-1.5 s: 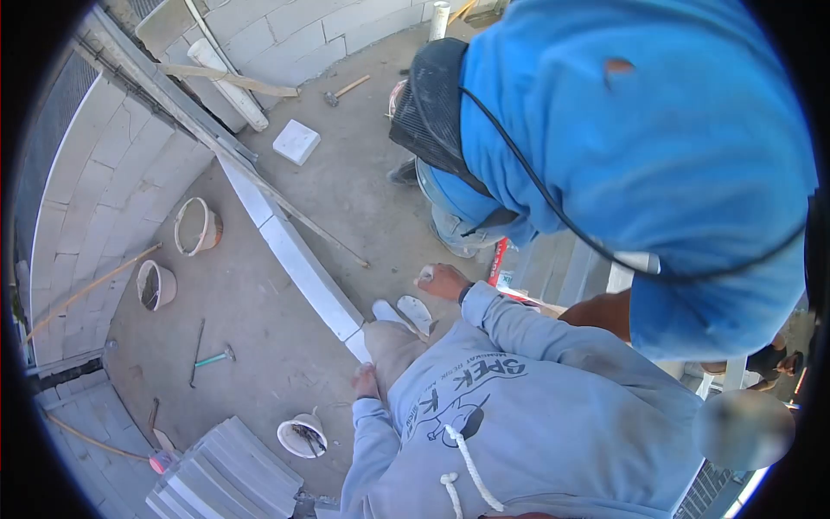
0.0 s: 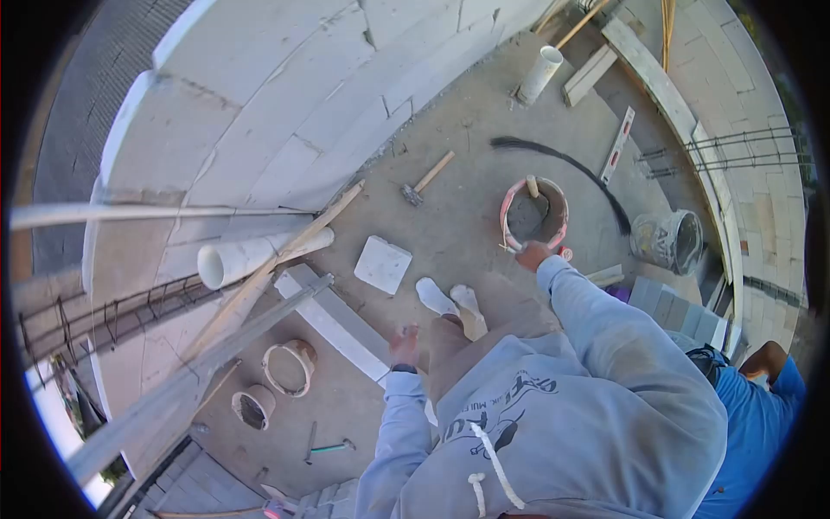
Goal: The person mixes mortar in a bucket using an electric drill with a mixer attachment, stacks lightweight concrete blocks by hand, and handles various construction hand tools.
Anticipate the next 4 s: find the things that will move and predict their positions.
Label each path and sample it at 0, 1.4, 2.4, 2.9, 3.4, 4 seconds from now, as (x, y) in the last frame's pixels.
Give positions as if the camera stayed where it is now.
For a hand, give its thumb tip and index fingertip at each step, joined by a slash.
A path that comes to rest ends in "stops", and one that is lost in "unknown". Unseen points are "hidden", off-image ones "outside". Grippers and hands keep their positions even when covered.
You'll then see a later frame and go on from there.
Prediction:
wooden-handled hammer: (514, 250) (567, 195) (503, 404) (499, 453) (487, 479) (504, 513)
left hand: (418, 327)/(412, 328) (436, 166)/(429, 164) (575, 328)/(573, 320) (574, 442)/(572, 433) (577, 462)/(574, 455) (593, 496)/(590, 490)
right hand: (518, 258)/(523, 255) (550, 203)/(549, 214) (516, 398)/(507, 396) (515, 456)/(511, 450) (499, 483)/(496, 478) (505, 513)/(502, 511)

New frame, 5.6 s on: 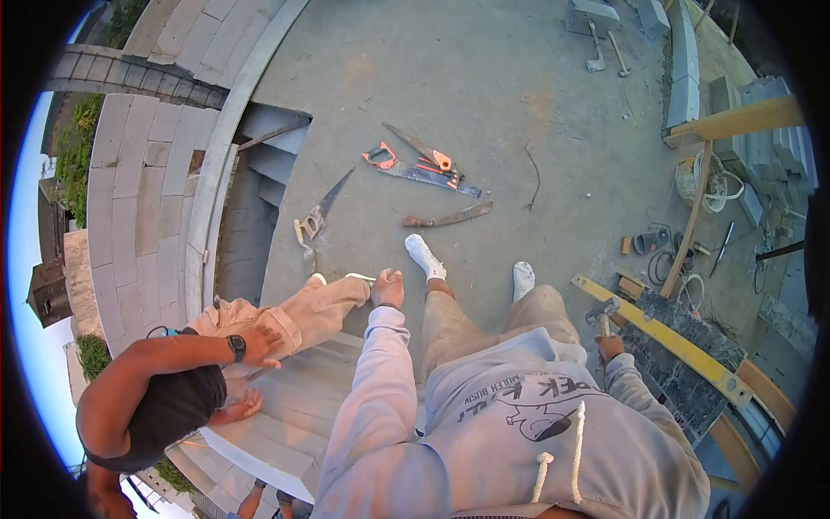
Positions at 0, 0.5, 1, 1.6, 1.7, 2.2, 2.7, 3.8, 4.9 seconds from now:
wooden-handled hammer: (604, 323) hidden hidden (597, 287) (598, 290) (645, 283) (705, 293) hidden hidden
large-toothed hand saw with orange and black handle: (418, 173) (418, 173) (416, 171) (437, 102) (495, 85) (752, 150) (780, 199) (781, 270) (799, 261)
left hand: (399, 274)/(388, 270) (367, 162)/(361, 153) (374, 156)/(371, 149) (411, 117)/(410, 116) (463, 95)/(460, 94) (756, 115)/(749, 113) (793, 184)/(789, 179) (797, 274)/(793, 269) unknown
right hand: (597, 338)/(601, 346) (542, 253)/(552, 252) (516, 162)/(522, 163) (594, 305)/(591, 313) (590, 303)/(586, 309) (637, 276)/(633, 285) (706, 278)/(696, 279) (741, 314)/(734, 315) (782, 332)/(779, 337)

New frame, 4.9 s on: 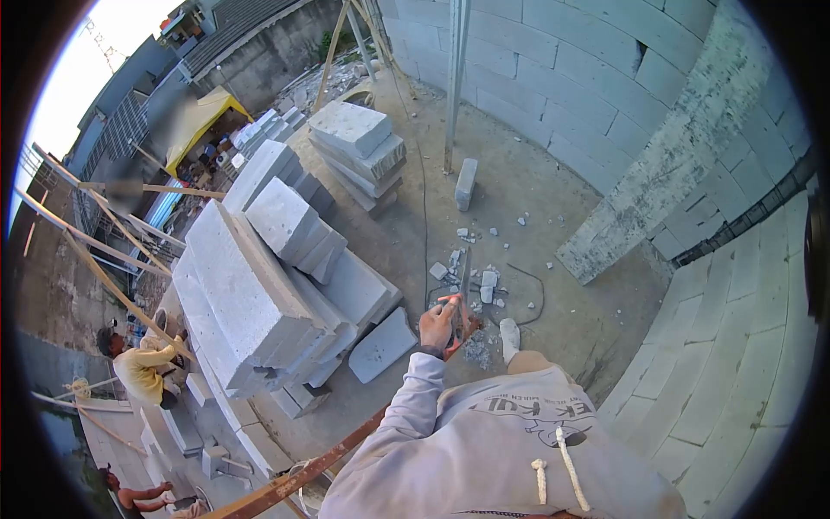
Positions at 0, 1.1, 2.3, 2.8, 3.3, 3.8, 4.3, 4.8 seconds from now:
wooden-handled hammer: hidden (505, 172) (410, 89) (439, 95) (422, 116) (402, 76) (387, 71) (384, 92)
large-toothed hand saw with orange and black handle: (462, 296) (272, 182) (402, 96) (385, 66) stops
left hand: (453, 301)/(452, 316) (261, 171)/(268, 174) (382, 80)/(388, 87) (334, 95)/(328, 100) (339, 105)/(335, 110) (339, 106)/(336, 110) (330, 122)/(327, 129) (292, 89)/(293, 94)
right hand: (576, 408)/(579, 419) (499, 160)/(510, 167) (395, 77)/(396, 80) (425, 85)/(428, 87) (419, 103)/(424, 103) (392, 67)/(397, 69) (380, 59)/(385, 61) (372, 89)/(375, 89)

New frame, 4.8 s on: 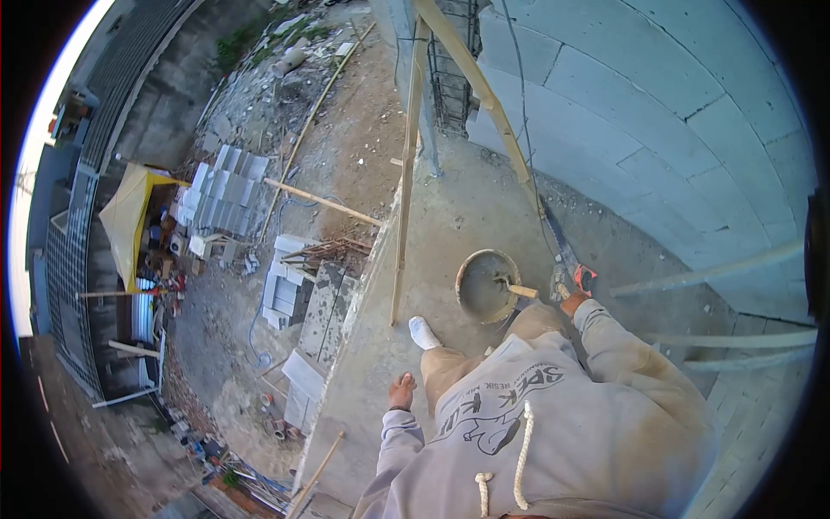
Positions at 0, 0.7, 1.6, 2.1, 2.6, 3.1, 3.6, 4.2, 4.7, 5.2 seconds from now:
wooden-handled hammer: (562, 288) (512, 341) (535, 305) (535, 305) (535, 305) (535, 305) hidden hidden hidden hidden
wooden-handled mortar trowel: (508, 287) (508, 287) (507, 281) (509, 287) (484, 305) (492, 302) (444, 246) (417, 171) (421, 164) (418, 192)
left hand: (406, 374)/(409, 375) (392, 348)/(390, 350) (431, 365)/(426, 359) (413, 369)/(408, 365) (387, 377)/(381, 371) (383, 377)/(377, 370) (356, 310)/(352, 305) (343, 275)/(342, 275) (343, 264)/(341, 264) (342, 262)/(341, 261)
right hand: (565, 314)/(565, 308) (512, 346)/(508, 347) (524, 295)/(528, 289) (519, 302)/(525, 293) (474, 318)/(478, 322) (477, 327)/(482, 332) (442, 269)/(452, 269) (411, 183)/(416, 185) (419, 172)/(423, 175) (414, 203)/(419, 206)

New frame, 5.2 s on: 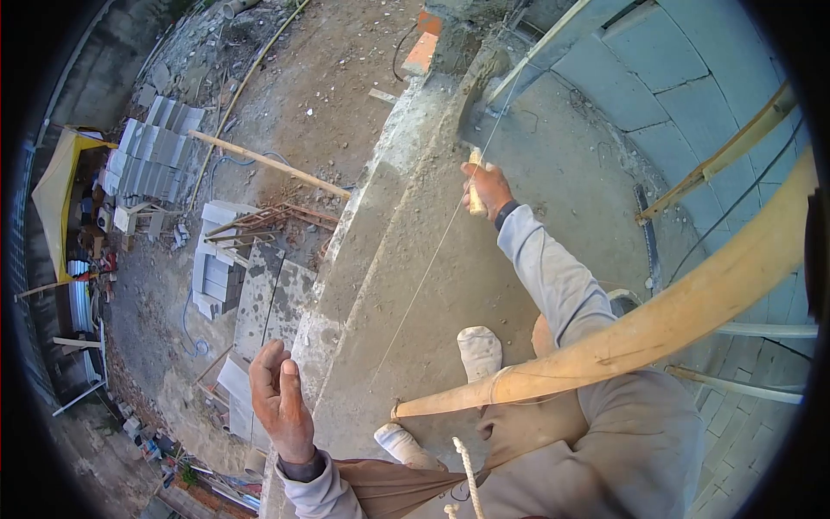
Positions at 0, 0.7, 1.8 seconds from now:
wooden-handled mortar trowel: (472, 140) (603, 320) (607, 385)
left hand: (287, 363)/(280, 346) (379, 422)/(380, 370) (407, 428)/(410, 374)
right hand: (469, 166)/(471, 174) (606, 386)/(618, 371) (581, 433)/(585, 434)

